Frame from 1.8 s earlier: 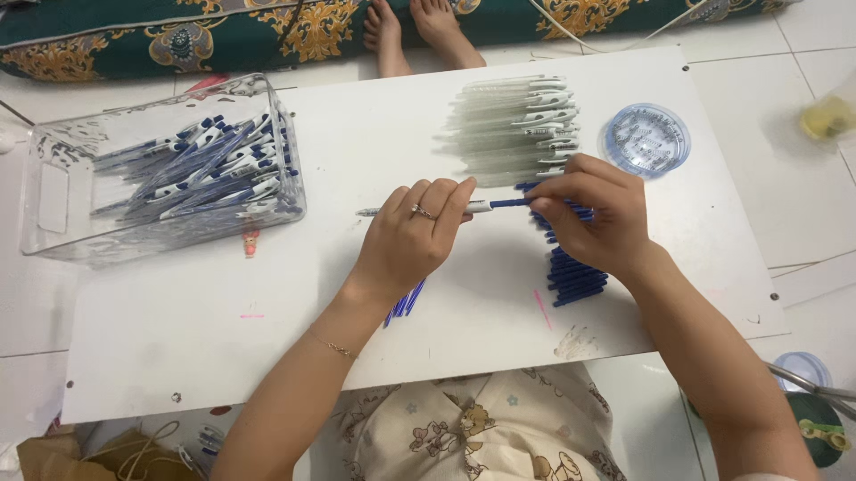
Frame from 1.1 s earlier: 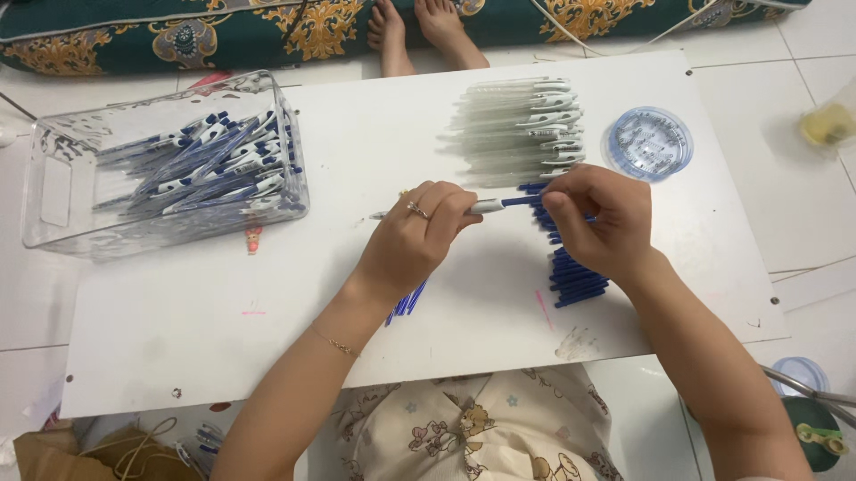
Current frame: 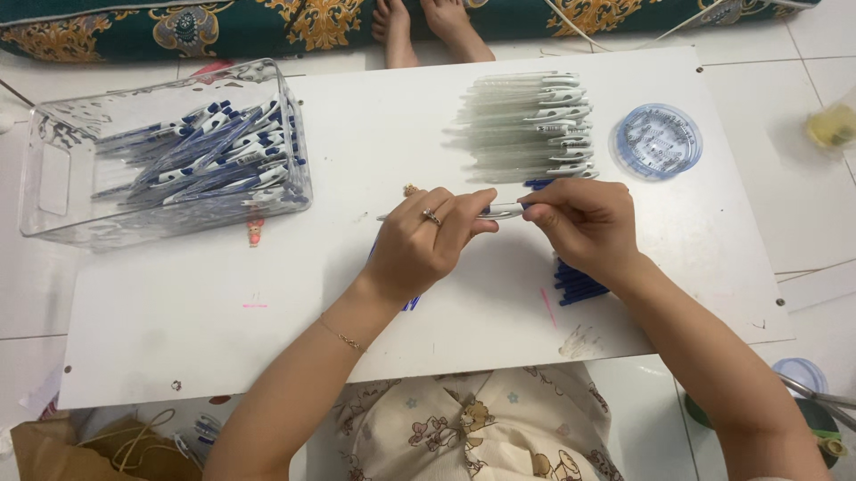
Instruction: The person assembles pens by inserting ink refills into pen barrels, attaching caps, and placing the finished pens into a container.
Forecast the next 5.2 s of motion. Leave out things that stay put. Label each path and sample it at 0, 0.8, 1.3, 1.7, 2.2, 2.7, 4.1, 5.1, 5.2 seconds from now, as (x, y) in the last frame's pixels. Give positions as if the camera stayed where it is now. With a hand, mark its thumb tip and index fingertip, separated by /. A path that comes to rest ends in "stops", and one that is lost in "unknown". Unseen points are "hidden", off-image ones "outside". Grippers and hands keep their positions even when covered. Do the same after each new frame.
blue ink refill: hidden hidden hidden hidden (452, 234) (476, 211) stops
left hand: (496, 219)/(488, 192) (231, 159)/(224, 133) (426, 186)/(426, 187) (431, 219)/(436, 221) (447, 233)/(428, 243) (475, 208)/(465, 211) (487, 220)/(471, 225) (476, 211)/(470, 222) (477, 219)/(473, 233)
right hand: (527, 201)/(526, 206) (570, 157)/(551, 150) (566, 199)/(554, 186) (584, 174)/(571, 160) (641, 144)/(616, 106) (537, 180)/(529, 179) (558, 162)/(554, 152) (530, 177)/(522, 177) (530, 179)/(524, 181)

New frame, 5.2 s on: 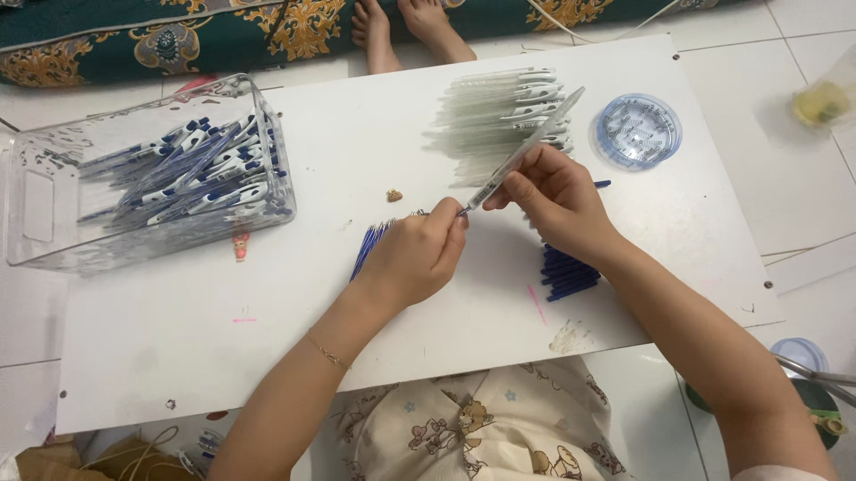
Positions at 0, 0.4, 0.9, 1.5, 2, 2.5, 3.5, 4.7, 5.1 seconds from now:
blue ink refill: (463, 211) (436, 204) (390, 193) (444, 136) hidden hidden hidden hidden hidden
clear pen barrel with white clip: (526, 148) (495, 174) (442, 210) (437, 195) (439, 196) (451, 211) (460, 225) (239, 119) hidden
blue pen plunger cap: (590, 186) (590, 186) (591, 186) (592, 186) (599, 181) (519, 174) (492, 211) (275, 111) hidden
left hand: (458, 219)/(456, 233) (460, 237)/(479, 198) (450, 218)/(460, 205) (437, 204)/(450, 172) (442, 207)/(443, 188) (464, 213)/(470, 192) (472, 229)/(454, 223) (255, 139)/(257, 113) (305, 150)/(298, 141)
right hand: (506, 176)/(501, 178) (495, 191)/(490, 203) (561, 171)/(554, 165) (598, 208)/(578, 193) (597, 206)/(581, 198) (537, 174)/(531, 165) (510, 190)/(502, 207) (526, 153)/(522, 145) (628, 134)/(623, 117)

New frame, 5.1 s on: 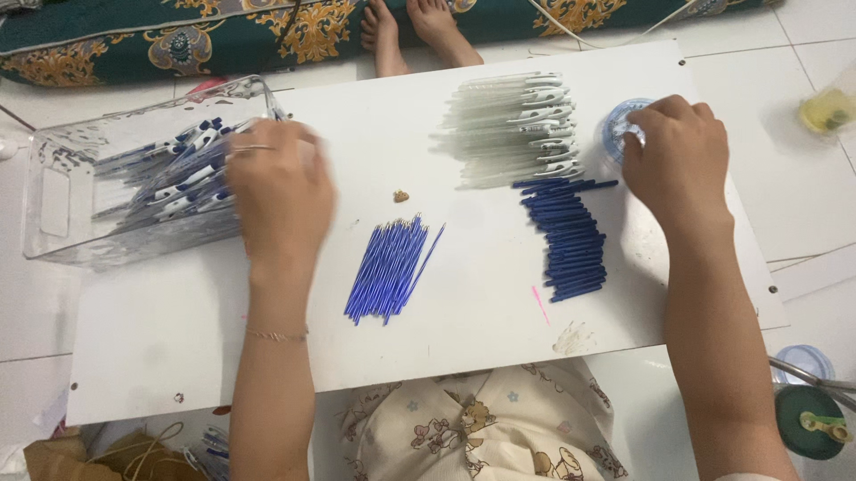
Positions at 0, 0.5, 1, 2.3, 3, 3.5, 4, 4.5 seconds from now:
blue ink refill: (424, 265) (447, 239) (460, 212) (474, 211) (468, 207) (473, 214) (471, 213) (470, 206)
left hand: (315, 150)/(308, 141) (430, 247)/(420, 253) (448, 217)/(441, 219) (472, 219)/(467, 219) (461, 212)/(453, 216) stops
right hand: (635, 137)/(630, 121) (654, 145)/(649, 143) (651, 124)/(653, 123) (511, 194)/(510, 199) (565, 150)/(553, 150) (553, 176)/(553, 168) (544, 164)/(543, 161) (517, 177)/(515, 181)

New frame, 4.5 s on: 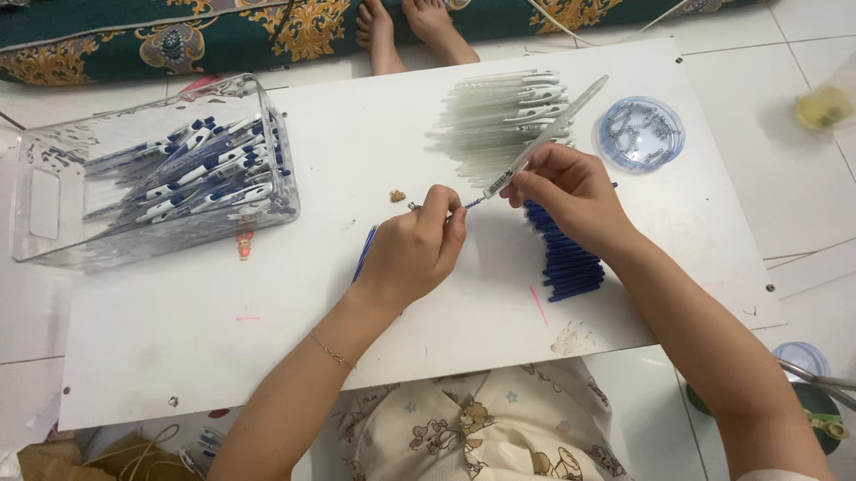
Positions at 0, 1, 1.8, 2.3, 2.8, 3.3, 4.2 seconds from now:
clear pen barrel with white clip: (546, 136) (461, 211) (458, 208) (425, 214) (419, 213) (421, 216) hidden
blue pen plunger cap: hidden hidden (602, 188) (515, 197) (511, 205) (506, 202) hidden
left hand: (461, 213)/(455, 215) (458, 219)/(482, 198) (459, 214)/(471, 193) (445, 201)/(446, 209) (430, 197)/(440, 234) (443, 199)/(448, 229) (213, 153)/(232, 107)
right hand: (515, 176)/(513, 181) (580, 146)/(558, 128) (626, 191)/(613, 191) (531, 199)/(535, 192) (524, 195)/(534, 198) (517, 189)/(520, 189) (628, 122)/(598, 116)

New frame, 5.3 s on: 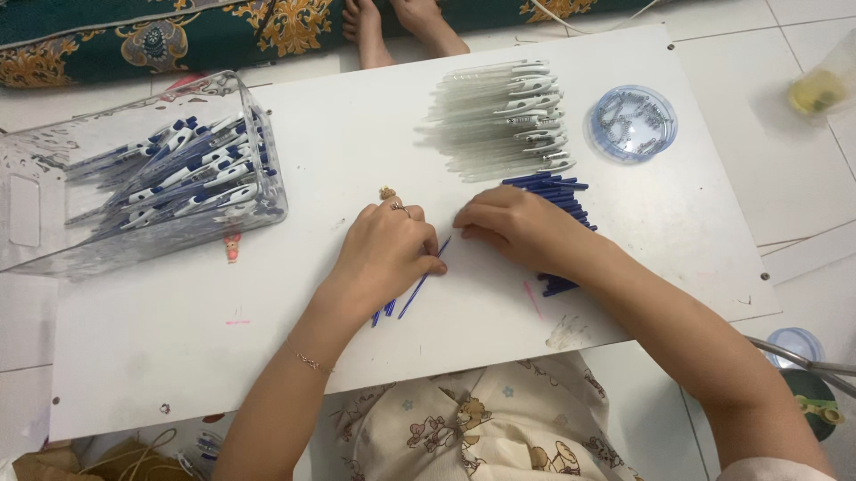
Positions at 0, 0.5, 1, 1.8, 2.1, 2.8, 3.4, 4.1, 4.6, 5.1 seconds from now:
blue ink refill: (424, 278) (428, 277) (430, 276) (441, 195) (437, 188) (462, 210) (459, 209) hidden hidden hidden
clear pen barrel with white clip: hidden hidden hidden hidden (514, 144) (535, 150) (545, 148) (434, 200) (430, 215) (435, 206)
blue pen plunger cap: hidden hidden hidden hidden hidden hidden hidden hidden (567, 183) (526, 180)
left hand: (442, 267)/(434, 252) (449, 269)/(438, 257) (451, 260)/(441, 256) (440, 198)/(442, 208) (426, 187)/(435, 197) (455, 209)/(449, 228) (450, 209)/(445, 230) (409, 201)/(435, 192) (426, 205)/(436, 205) (452, 195)/(444, 195)
right hand: (462, 231)/(461, 228) (476, 229)/(472, 226) (459, 246)/(455, 243) (497, 177)/(498, 171) (533, 135)/(535, 128) (572, 125)/(566, 113) (583, 124)/(580, 117) (590, 158)/(577, 165) (592, 191)/(581, 190) (550, 177)/(552, 179)

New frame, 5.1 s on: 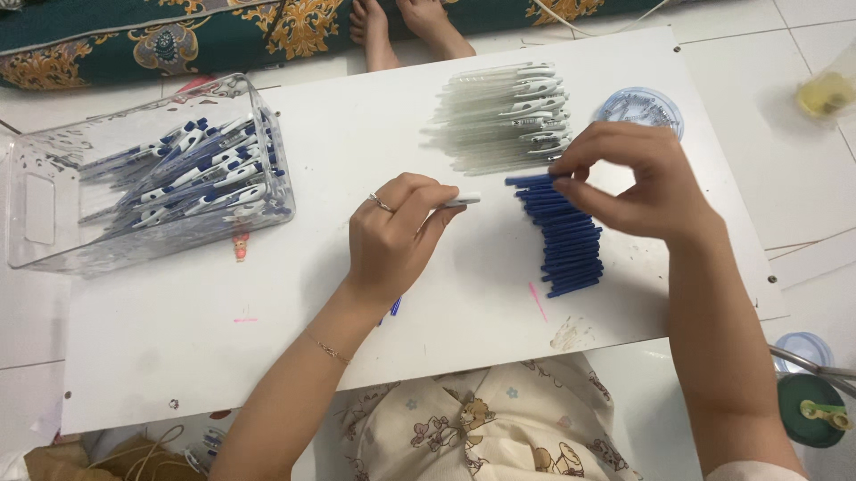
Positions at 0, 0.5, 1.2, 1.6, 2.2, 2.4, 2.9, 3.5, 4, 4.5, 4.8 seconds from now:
clear pen barrel with white clip: (441, 204) (412, 214) (411, 219) (422, 224) (424, 225) (418, 224) (356, 184) (297, 147) (297, 147) (360, 143) (267, 104)
blue pen plunger cap: (531, 179) (505, 203) (494, 210) (496, 216) (499, 219) (496, 217) (416, 173) (342, 132) (342, 132) (407, 130) (342, 99)
blue ink refill: hidden hidden hidden hidden hidden hidden hidden hidden (420, 207) (410, 268) (410, 268)
left hand: (458, 195)/(450, 194) (443, 198)/(434, 227) (446, 200)/(435, 229) (456, 205)/(430, 244) (459, 206)/(430, 249) (457, 205)/(430, 246) (214, 183)/(209, 152) (425, 249)/(407, 249) (417, 224)/(406, 227) (353, 153)/(350, 154) (236, 137)/(262, 101)
right hand: (555, 177)/(557, 179) (532, 199)/(530, 201) (508, 207)/(511, 213) (490, 226)/(496, 215) (489, 221)/(499, 220) (485, 225)/(496, 221) (546, 154)/(535, 150) (644, 137)/(637, 126) (660, 108)/(656, 107) (636, 112)/(629, 102) (640, 109)/(633, 93)

